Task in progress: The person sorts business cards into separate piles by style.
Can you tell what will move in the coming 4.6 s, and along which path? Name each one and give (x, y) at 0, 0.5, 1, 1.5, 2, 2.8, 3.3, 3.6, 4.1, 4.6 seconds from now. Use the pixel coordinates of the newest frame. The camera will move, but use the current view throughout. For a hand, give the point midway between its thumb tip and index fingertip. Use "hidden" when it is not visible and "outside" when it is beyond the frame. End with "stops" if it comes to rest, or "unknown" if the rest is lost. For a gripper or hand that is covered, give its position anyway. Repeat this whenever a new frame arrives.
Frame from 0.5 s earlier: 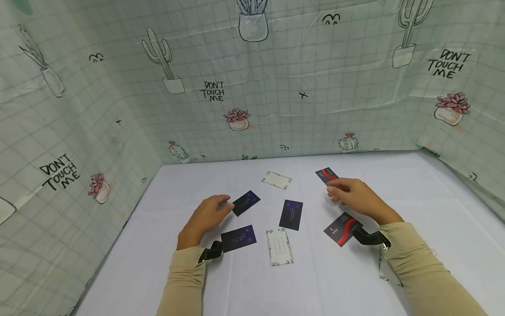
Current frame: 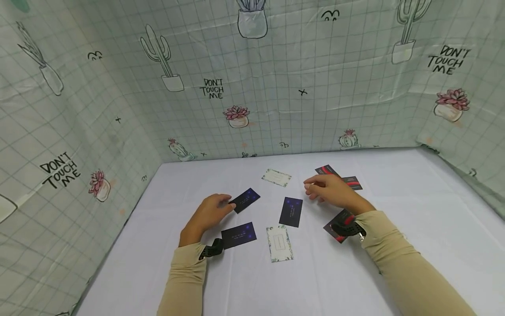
right hand: (305, 185) (288, 185) (271, 186) (263, 188) (260, 194) (260, 193) (262, 191) (261, 193) (260, 200) (261, 204)

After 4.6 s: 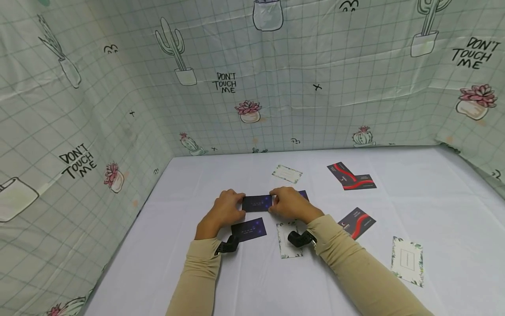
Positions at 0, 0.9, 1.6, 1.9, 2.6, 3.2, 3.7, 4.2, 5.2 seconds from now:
left hand: (247, 203) (245, 205) (241, 213) (241, 219) (240, 227) stops
right hand: (271, 200) (272, 201) (269, 207) (270, 212) (265, 220) stops

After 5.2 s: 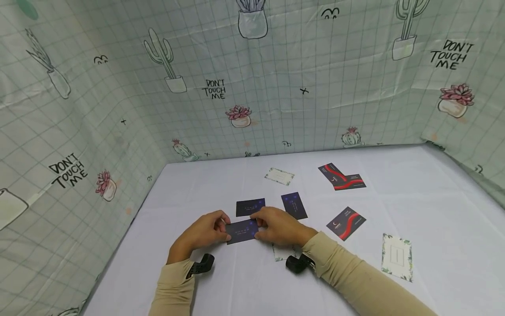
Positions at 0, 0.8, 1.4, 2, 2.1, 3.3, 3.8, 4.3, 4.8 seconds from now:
dark blue business card: (242, 231) (244, 224) (246, 212) (249, 204) (250, 203) (248, 201) (249, 203) (247, 206) (244, 206)
left hand: (233, 230) (234, 220) (237, 210) (241, 204) (241, 203) (240, 200) (241, 205) stops
right hand: (255, 224) (256, 219) (259, 209) (262, 201) (263, 199) (263, 199) (263, 201) stops

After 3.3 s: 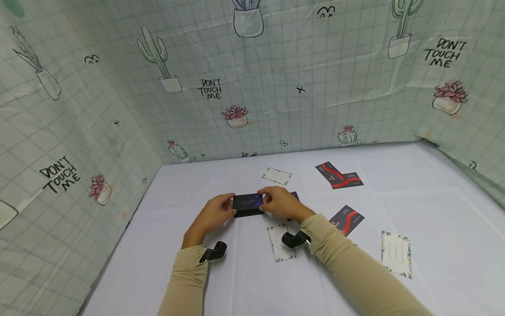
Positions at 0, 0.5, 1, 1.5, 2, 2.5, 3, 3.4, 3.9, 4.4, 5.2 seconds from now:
dark blue business card: (294, 195) (294, 195) (294, 195) (294, 195) (294, 195) (294, 195) (294, 195) (294, 195) (294, 195) (292, 206) (294, 206)
left hand: (238, 201) (239, 205) (239, 208) (239, 208) (239, 208) (241, 203) (259, 205) (264, 205) (279, 203) (289, 199) (291, 213)
right hand: (261, 199) (261, 201) (261, 203) (261, 204) (260, 204) (265, 194) (288, 190) (294, 199) (301, 205) (300, 208) (298, 195)

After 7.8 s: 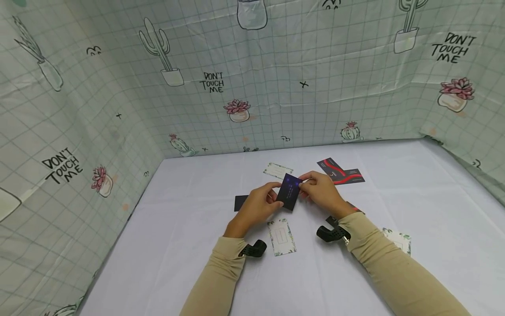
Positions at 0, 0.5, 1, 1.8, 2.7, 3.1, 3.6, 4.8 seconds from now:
dark blue business card: (289, 191) (285, 190) (280, 189) (275, 191) (262, 191) (259, 191) (254, 194) (249, 197)
left hand: (284, 193) (278, 192) (272, 190) (271, 195) (257, 196) (252, 194) (247, 195) (239, 196)
right hand: (301, 182) (298, 183) (293, 181) (288, 181) (277, 187) (273, 187) (270, 191) (266, 197)

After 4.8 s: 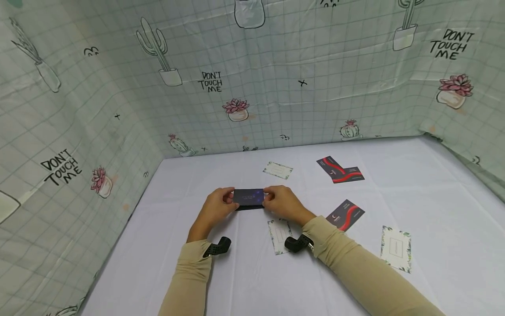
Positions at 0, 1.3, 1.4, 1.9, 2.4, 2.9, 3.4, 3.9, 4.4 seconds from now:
left hand: (239, 195) (241, 202) (241, 202) (241, 204) (240, 202) (247, 195) (264, 205) (274, 218) (275, 222)
right hand: (266, 196) (265, 199) (266, 199) (266, 200) (267, 198) (283, 191) (289, 206) (292, 228) (291, 242)

